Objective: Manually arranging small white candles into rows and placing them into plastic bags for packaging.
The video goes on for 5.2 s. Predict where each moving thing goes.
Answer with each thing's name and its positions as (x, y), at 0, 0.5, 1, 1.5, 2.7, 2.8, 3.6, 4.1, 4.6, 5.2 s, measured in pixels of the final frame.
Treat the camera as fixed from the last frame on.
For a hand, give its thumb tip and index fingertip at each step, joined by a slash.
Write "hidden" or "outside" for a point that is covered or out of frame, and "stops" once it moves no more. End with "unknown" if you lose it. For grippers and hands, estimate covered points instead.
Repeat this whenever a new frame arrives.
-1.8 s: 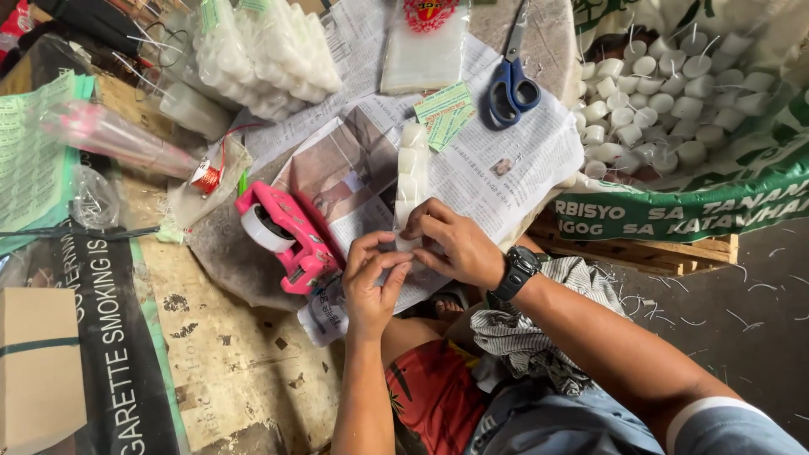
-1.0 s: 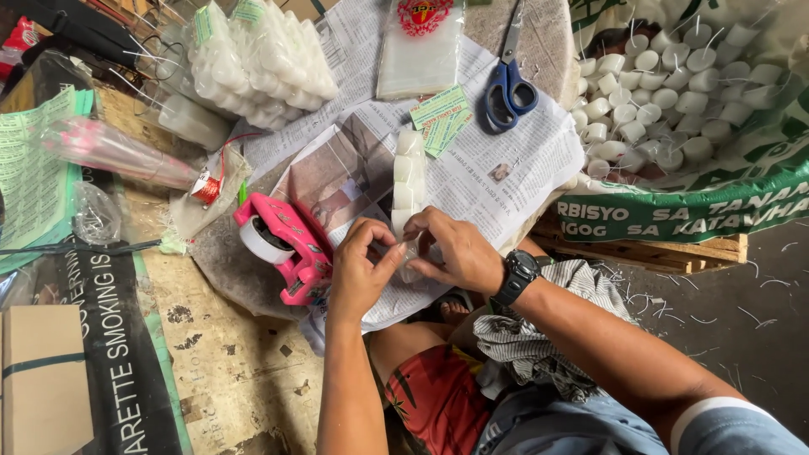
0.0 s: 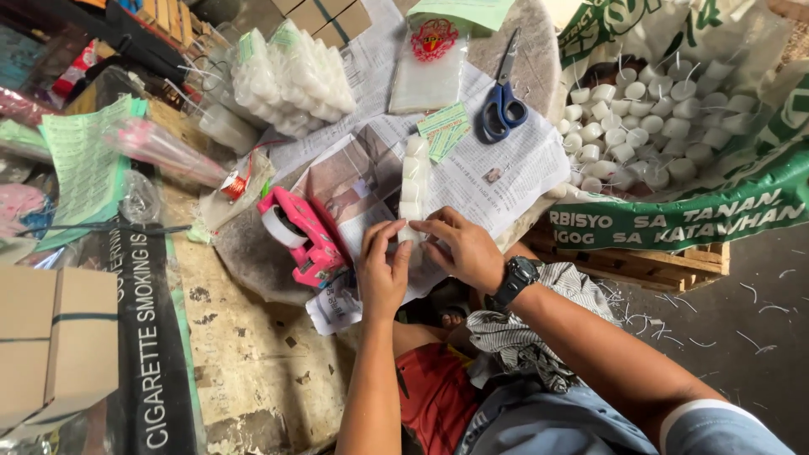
clear plastic pack of small white candles with green label: (413, 196) (433, 209) (387, 205) (398, 209) (392, 209) (393, 209) (386, 213) (383, 213) (384, 208) (378, 209)
left hand: (408, 240)/(404, 221) (449, 272)/(403, 234) (403, 251)/(389, 244) (423, 252)/(411, 254) (287, 253)/(276, 257) (283, 253)/(283, 265) (312, 255)/(312, 257) (321, 273)/(317, 276) (392, 244)/(406, 244) (398, 237)/(399, 238)
right hand: (422, 245)/(416, 226) (437, 218)/(456, 183) (418, 226)/(400, 199) (421, 264)/(417, 238) (434, 249)/(417, 235) (435, 249)/(418, 235) (427, 248)/(410, 236) (422, 249)/(407, 237) (424, 251)/(412, 231) (409, 245)/(409, 230)

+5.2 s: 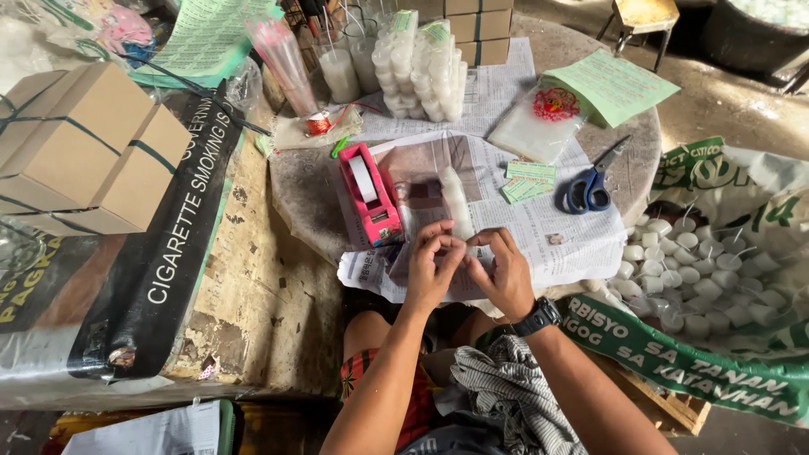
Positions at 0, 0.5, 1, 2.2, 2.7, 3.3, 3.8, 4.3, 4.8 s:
left hand: (461, 245)/(459, 246) (457, 240)/(452, 241) (455, 259)/(455, 242) (457, 247)/(444, 215) (478, 240)/(475, 204) (482, 248)/(465, 196) (482, 239)/(466, 193) (481, 243)/(464, 199) (478, 248)/(470, 201)
right hand: (468, 257)/(472, 244) (458, 259)/(466, 243) (465, 267)/(464, 239) (486, 262)/(482, 239) (499, 226)/(490, 208) (478, 200)/(472, 174) (480, 198)/(473, 175) (476, 199)/(471, 179) (485, 200)/(477, 178)

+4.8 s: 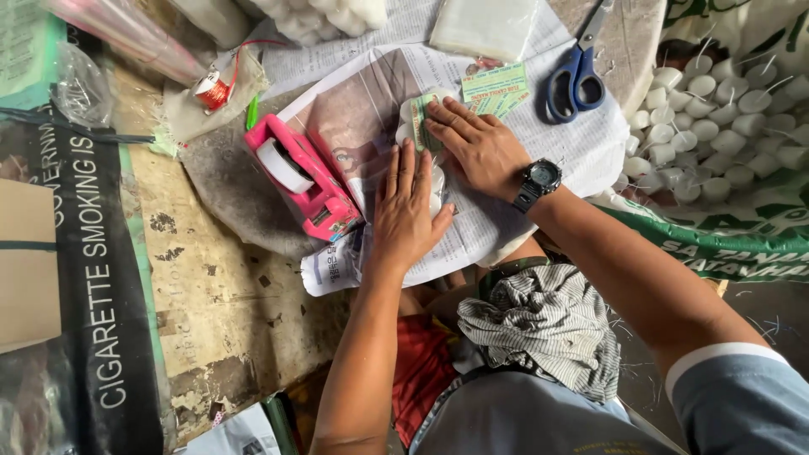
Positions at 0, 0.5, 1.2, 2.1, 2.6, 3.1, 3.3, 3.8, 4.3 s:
clear plastic pack of small white candles with green label: (423, 149) (422, 161) (450, 172) outside outside outside stops
left hand: (451, 207)/(425, 152) (449, 219)/(386, 169) (457, 242)/(409, 182) (416, 237)/(404, 203) unknown
right hand: (443, 147)/(425, 121) (447, 144)/(435, 106) (454, 151)/(463, 117) outside outside outside (382, 42)/outside (546, 213)/(545, 182) (451, 252)/(445, 232)

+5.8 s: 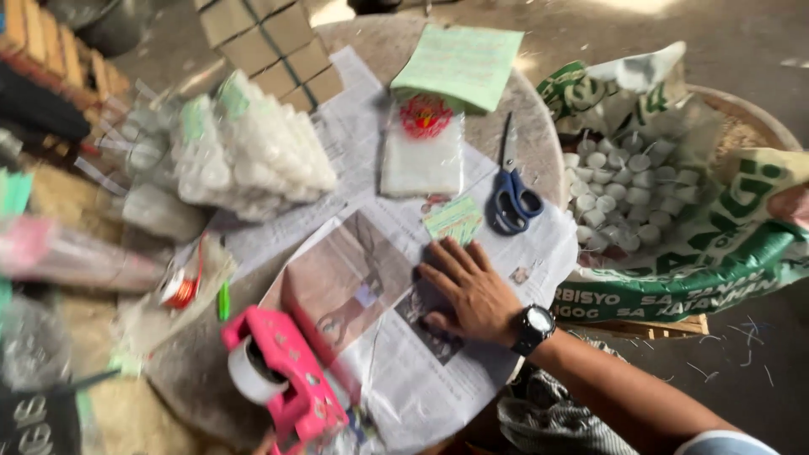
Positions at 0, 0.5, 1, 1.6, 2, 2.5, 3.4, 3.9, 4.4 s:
right hand: (426, 319)/(419, 264) (435, 322)/(428, 271) (437, 329)/(427, 281) (408, 366)/(389, 335) (417, 389)/(399, 366) (467, 322)/(460, 309) (612, 143)/(605, 139) (607, 134)/(607, 135) (616, 144)/(609, 133)

